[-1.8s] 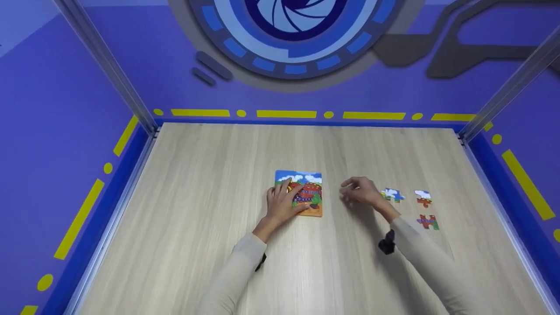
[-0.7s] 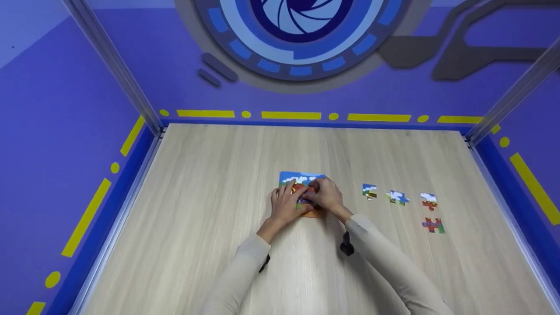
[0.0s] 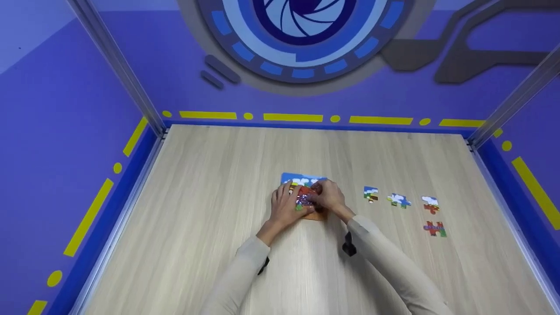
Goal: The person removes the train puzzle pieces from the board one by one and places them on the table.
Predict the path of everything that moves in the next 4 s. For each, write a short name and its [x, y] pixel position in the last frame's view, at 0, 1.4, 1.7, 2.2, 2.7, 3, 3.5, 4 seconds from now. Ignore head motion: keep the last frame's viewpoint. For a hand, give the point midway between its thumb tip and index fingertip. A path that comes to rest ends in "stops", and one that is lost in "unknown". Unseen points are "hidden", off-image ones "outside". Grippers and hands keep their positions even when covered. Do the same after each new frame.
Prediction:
red train-body centre puzzle piece: [305, 195] [304, 194] [304, 194] [306, 193] [314, 192] [327, 192] [352, 195] [378, 205]
right hand: [314, 195] [315, 194] [314, 194] [316, 190] [324, 188] [335, 188] [360, 191] [389, 201]

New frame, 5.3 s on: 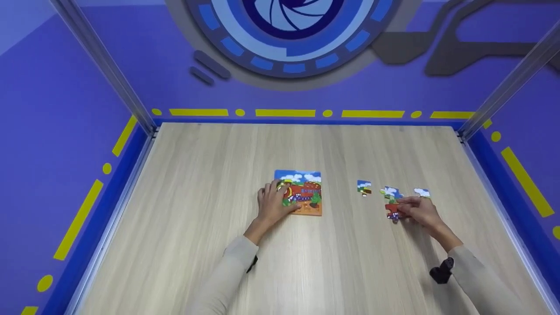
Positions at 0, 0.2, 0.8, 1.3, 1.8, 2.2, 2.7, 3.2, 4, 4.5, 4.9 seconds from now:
train-face puzzle piece: hidden hidden hidden hidden [284, 191] [284, 191] [284, 191] [284, 191] [283, 190] [287, 187] [296, 187]
left hand: [297, 198] [298, 197] [298, 197] [298, 197] [294, 195] [284, 193] stops
right hand: [401, 207] [401, 210] [398, 213] [395, 209] [369, 202] [336, 195] [299, 192] [292, 193] [292, 193] [295, 187] [305, 188]

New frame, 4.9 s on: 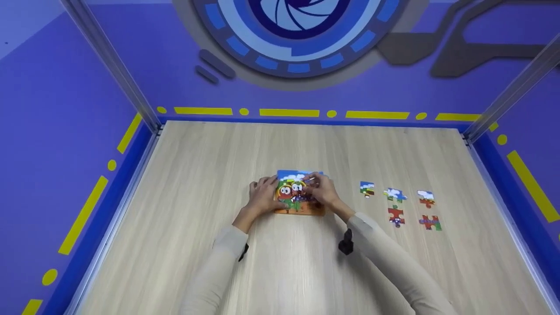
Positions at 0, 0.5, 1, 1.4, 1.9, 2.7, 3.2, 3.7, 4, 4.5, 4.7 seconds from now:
train-face puzzle piece: [298, 187] [338, 187] [394, 197] [384, 204] [367, 208] stops
right hand: [307, 188] [345, 187] [404, 197] [394, 205] [376, 209] [366, 206] [322, 204] [314, 204] stops

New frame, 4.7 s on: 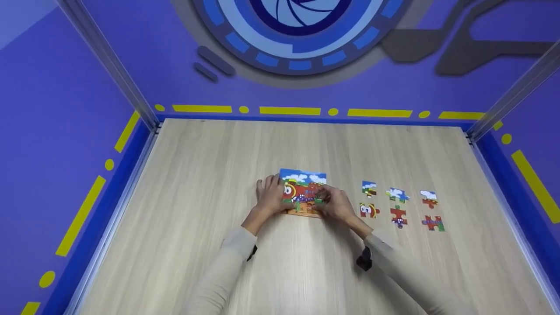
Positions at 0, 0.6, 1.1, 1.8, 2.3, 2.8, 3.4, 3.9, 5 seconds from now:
cactus-and-rock corner puzzle piece: [316, 208] [325, 209] [373, 225] [440, 254] [444, 243] stops
right hand: [317, 203] [329, 205] [376, 222] [438, 248] [444, 241] [445, 242] [422, 220] [342, 207] [308, 205]

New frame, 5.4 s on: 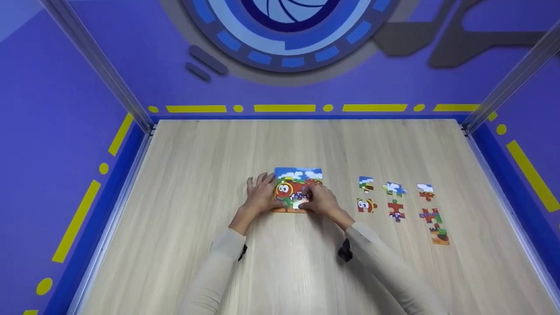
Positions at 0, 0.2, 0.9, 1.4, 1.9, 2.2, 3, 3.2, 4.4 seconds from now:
sand-and-cactus edge puzzle piece: [299, 205] [300, 202] [301, 201] [312, 204] [348, 210] [371, 216] [402, 231] [401, 233] hidden
right hand: [305, 205] [306, 204] [308, 199] [320, 202] [354, 210] [376, 215] [409, 231] [407, 233] [380, 216]

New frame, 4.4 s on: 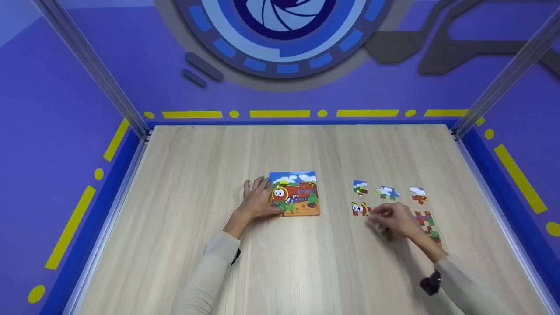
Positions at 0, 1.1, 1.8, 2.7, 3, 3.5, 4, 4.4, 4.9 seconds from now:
green cactus corner puzzle piece: [278, 208] [278, 208] [279, 206] [282, 205] [285, 205] [306, 208] [329, 219] [348, 229] [364, 231]
right hand: [373, 219] [289, 204] [285, 204] [286, 203] [289, 203] [311, 205] [335, 216] [353, 227] [368, 231]

